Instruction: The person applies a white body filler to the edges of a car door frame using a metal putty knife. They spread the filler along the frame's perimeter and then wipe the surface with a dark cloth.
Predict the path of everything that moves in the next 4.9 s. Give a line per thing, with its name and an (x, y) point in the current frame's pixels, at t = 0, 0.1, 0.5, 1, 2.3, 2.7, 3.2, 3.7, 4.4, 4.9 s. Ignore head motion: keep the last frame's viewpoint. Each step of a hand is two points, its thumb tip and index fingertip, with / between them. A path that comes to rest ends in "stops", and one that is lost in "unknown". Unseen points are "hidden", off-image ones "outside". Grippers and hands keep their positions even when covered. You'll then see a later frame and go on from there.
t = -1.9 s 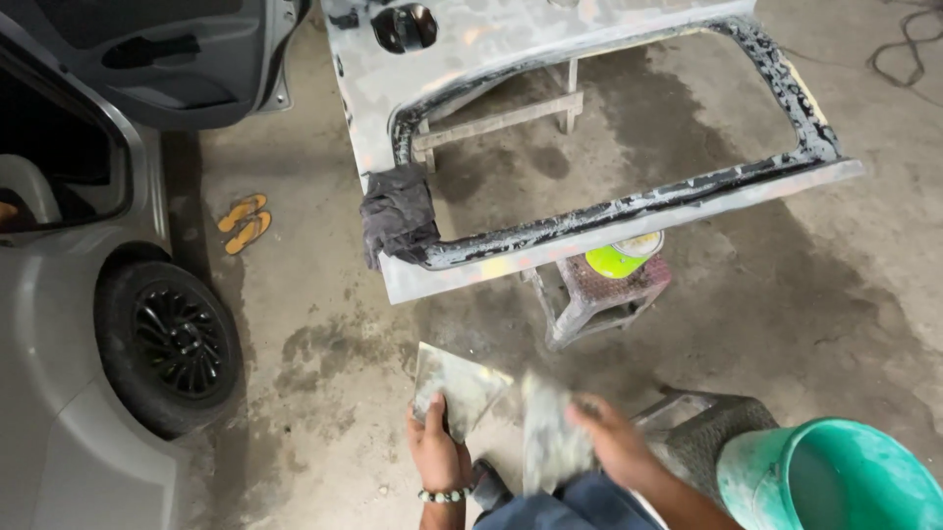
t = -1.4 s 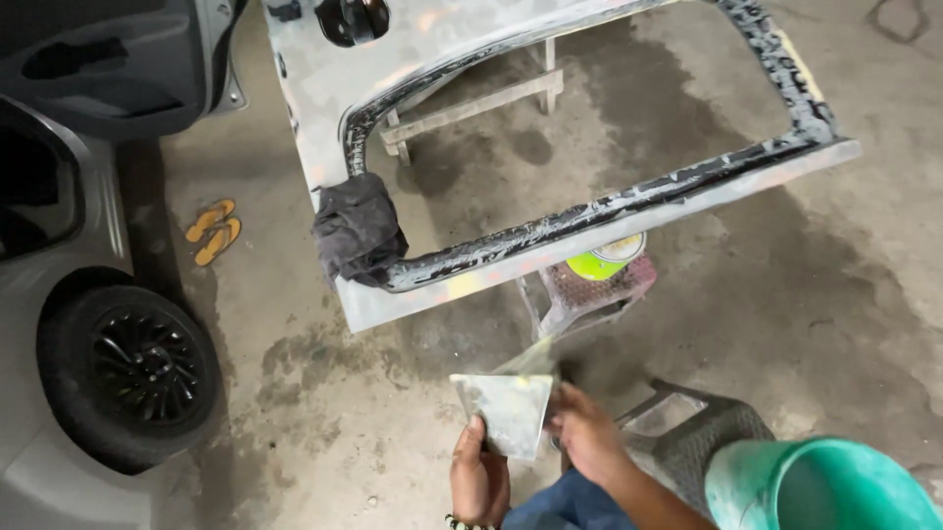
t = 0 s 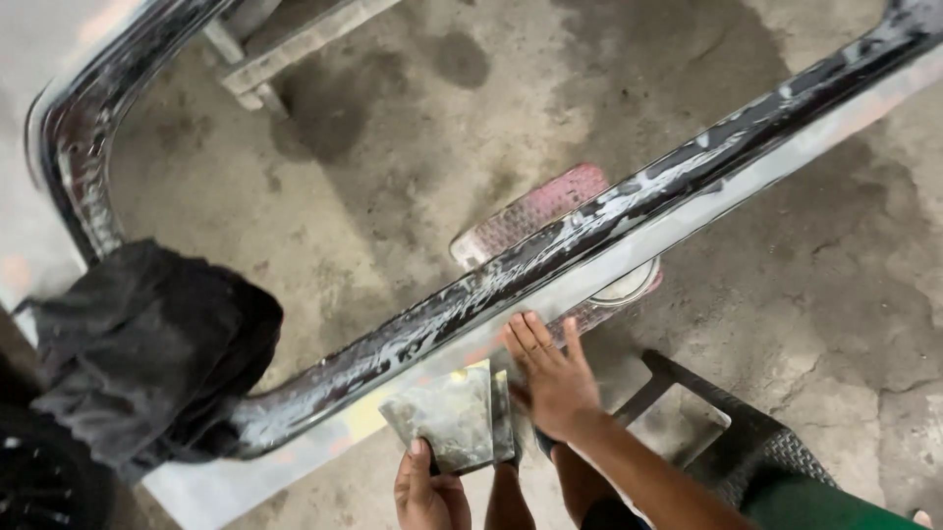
metal putty knife: (445, 417) (445, 415) (462, 404) (228, 493) (559, 270) (580, 248) (660, 209) (662, 201) (642, 207) (605, 232)
metal putty knife: (501, 420) (501, 419) (515, 414) (304, 461) (605, 296) (625, 276) (705, 241) (701, 231) (678, 245) (641, 271)
dark cloth: (147, 353) (147, 353) (147, 353) (147, 353) (648, 265) (669, 251) (769, 156) (842, 101) (867, 88) (773, 149)
left hand: (415, 444)/(432, 423) (414, 444)/(428, 422) (428, 434)/(441, 417) outside/(219, 503) (538, 284)/(544, 278) (562, 262)/(567, 264) (641, 211)/(641, 214) (643, 199)/(644, 209) (622, 208)/(633, 208) (589, 227)/(588, 233)
right hand: (500, 384)/(510, 318) (546, 344)/(546, 288) (529, 368)/(539, 313) (194, 419)/(167, 346) (630, 274)/(646, 251) (652, 264)/(657, 240) (763, 164)/(818, 130) (845, 99)/(881, 74) (876, 89)/(915, 66) (778, 166)/(822, 132)

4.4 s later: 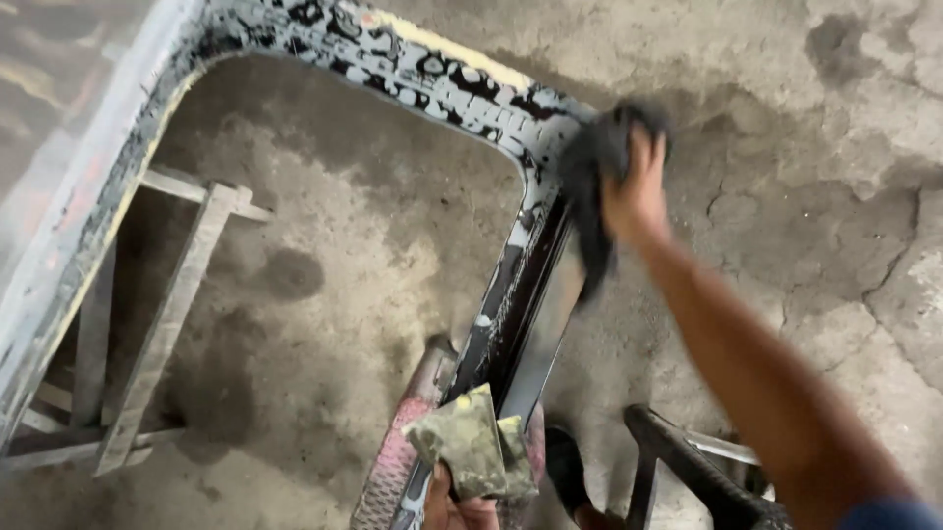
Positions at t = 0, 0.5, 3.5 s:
dark cloth: (604, 169) (541, 318) (591, 151)
right hand: (610, 175)/(634, 127) (548, 353)/(567, 297) (571, 176)/(598, 134)

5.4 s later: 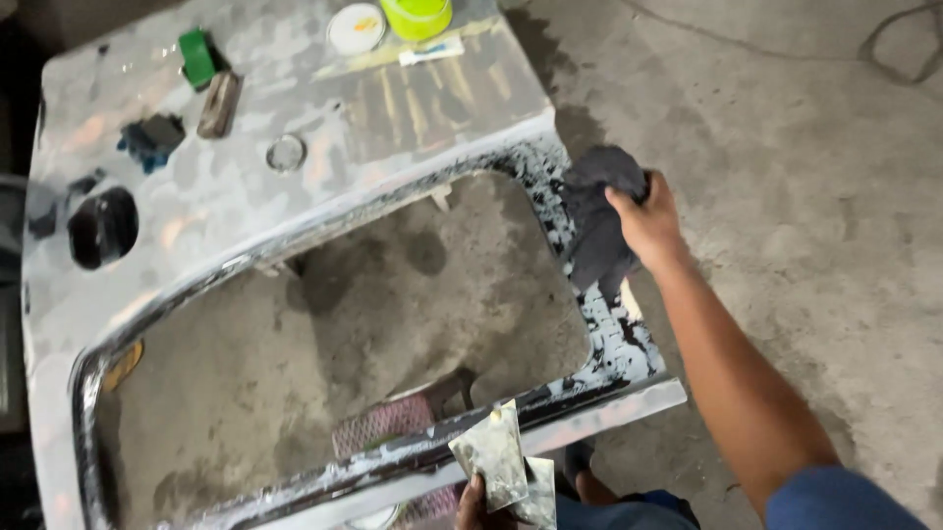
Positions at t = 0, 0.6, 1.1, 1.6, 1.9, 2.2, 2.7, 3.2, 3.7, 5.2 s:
metal putty knife: hidden outside outside (540, 422) (525, 394) (522, 384) (547, 443) (566, 505) (581, 515) outside
metal putty knife: hidden outside outside (598, 434) (585, 391) (582, 383) (598, 472) outside outside (497, 527)
dark cloth: (603, 209) (527, 371) (570, 342) (555, 22) (383, 34) (366, 150) stops
right hand: (614, 191)/(637, 177) (531, 392)/(502, 353) (587, 357)/(592, 313) (590, 31)/outside outside (499, 244)/(495, 215) (652, 413)/(652, 369) (611, 429)/(625, 377) (621, 419)/(652, 373) (462, 487)/(425, 460)

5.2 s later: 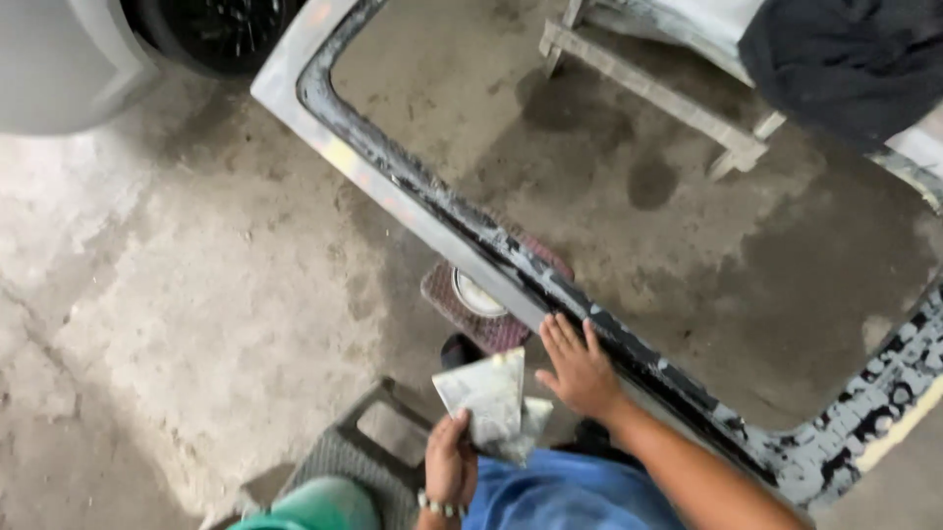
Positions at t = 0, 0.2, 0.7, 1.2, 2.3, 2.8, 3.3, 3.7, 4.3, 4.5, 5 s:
metal putty knife: (485, 392) (478, 388) (488, 384) (485, 390) (470, 371) (449, 319) (446, 282) (510, 318) (445, 272) (440, 320) (425, 319)
metal putty knife: (528, 428) (516, 425) (528, 419) (526, 424) (510, 406) (478, 361) (448, 333) (558, 363) (498, 373) (481, 376) (485, 362)
left hand: (463, 410)/(474, 405) (456, 400)/(469, 397) (466, 405)/(481, 396) (461, 410)/(475, 400) (447, 390)/(464, 383) (422, 328)/(432, 329) (412, 286)/(410, 296) (470, 314)/(478, 323) (424, 290)/(427, 266) (424, 335)/(429, 315) (401, 296)/(416, 301)
right hand: (537, 372)/(544, 322) (553, 387)/(550, 337) (519, 360)/(520, 309) (563, 404)/(558, 352) (549, 406)/(548, 355) (491, 341)/(488, 296) (512, 452)/(536, 436) (520, 379)/(520, 380) (512, 389)/(515, 387) (495, 386)/(511, 373) (482, 391)/(499, 355)

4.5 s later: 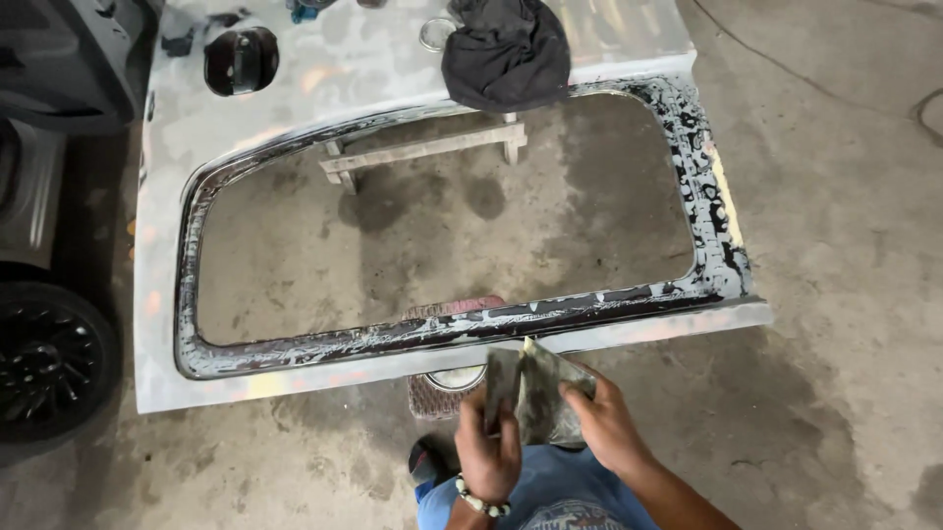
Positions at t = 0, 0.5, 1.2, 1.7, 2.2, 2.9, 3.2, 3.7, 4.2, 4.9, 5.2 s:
metal putty knife: (501, 386) (487, 400) (474, 406) (470, 410) (433, 405) (443, 396) stops
metal putty knife: (550, 393) (556, 372) (520, 410) (510, 407) (516, 352) (511, 350) (511, 346) (517, 350) (522, 347) stops
left hand: (502, 405)/(491, 391) (459, 404)/(467, 398) (467, 420)/(463, 400) (467, 420)/(464, 398) (424, 414)/(424, 399) (439, 410)/(430, 387) stops
right hand: (564, 387)/(560, 372) (574, 386)/(556, 360) (537, 431)/(529, 400) (516, 431)/(510, 400) (533, 377)/(518, 354) (523, 371)/(502, 343) (522, 367)/(498, 342) (526, 377)/(498, 347) (535, 366)/(505, 342) (534, 365)/(504, 342) (539, 372)/(509, 347)

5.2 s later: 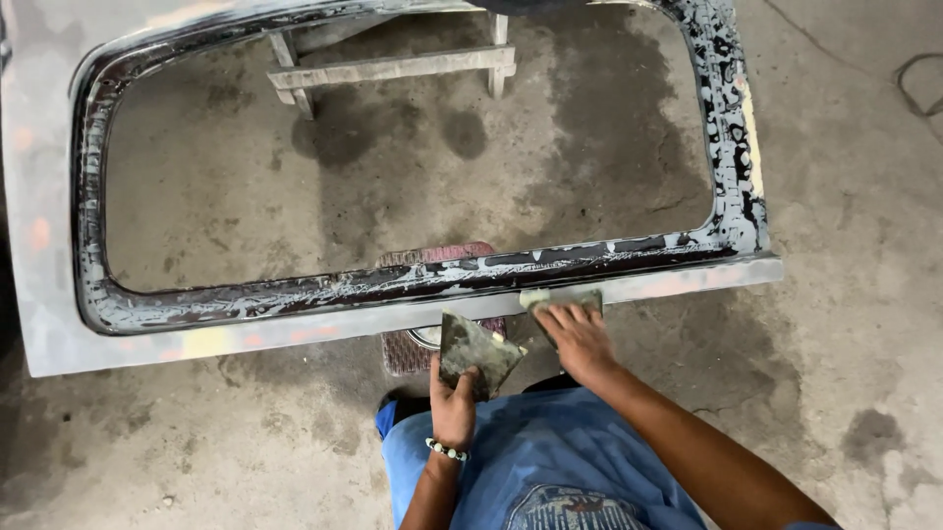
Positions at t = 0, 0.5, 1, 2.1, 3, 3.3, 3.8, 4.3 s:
metal putty knife: (476, 353) (475, 355) (474, 358) (482, 356) (497, 341) (497, 341) (497, 342) (483, 346)
metal putty knife: (560, 305) (556, 305) (553, 306) (573, 304) (543, 349) (543, 349) (539, 351) (565, 309)
left hand: (472, 371)/(460, 350) (471, 368)/(456, 345) (470, 370)/(459, 350) (478, 368)/(463, 345) (498, 361)/(484, 336) (500, 361)/(485, 338) (500, 363)/(486, 339) (483, 364)/(458, 341)
right hand: (572, 336)/(540, 308) (560, 329)/(533, 303) (556, 333)/(529, 306) (578, 331)/(551, 304) (554, 374)/(538, 333) (552, 377)/(534, 336) (550, 378)/(531, 337) (571, 334)/(544, 306)

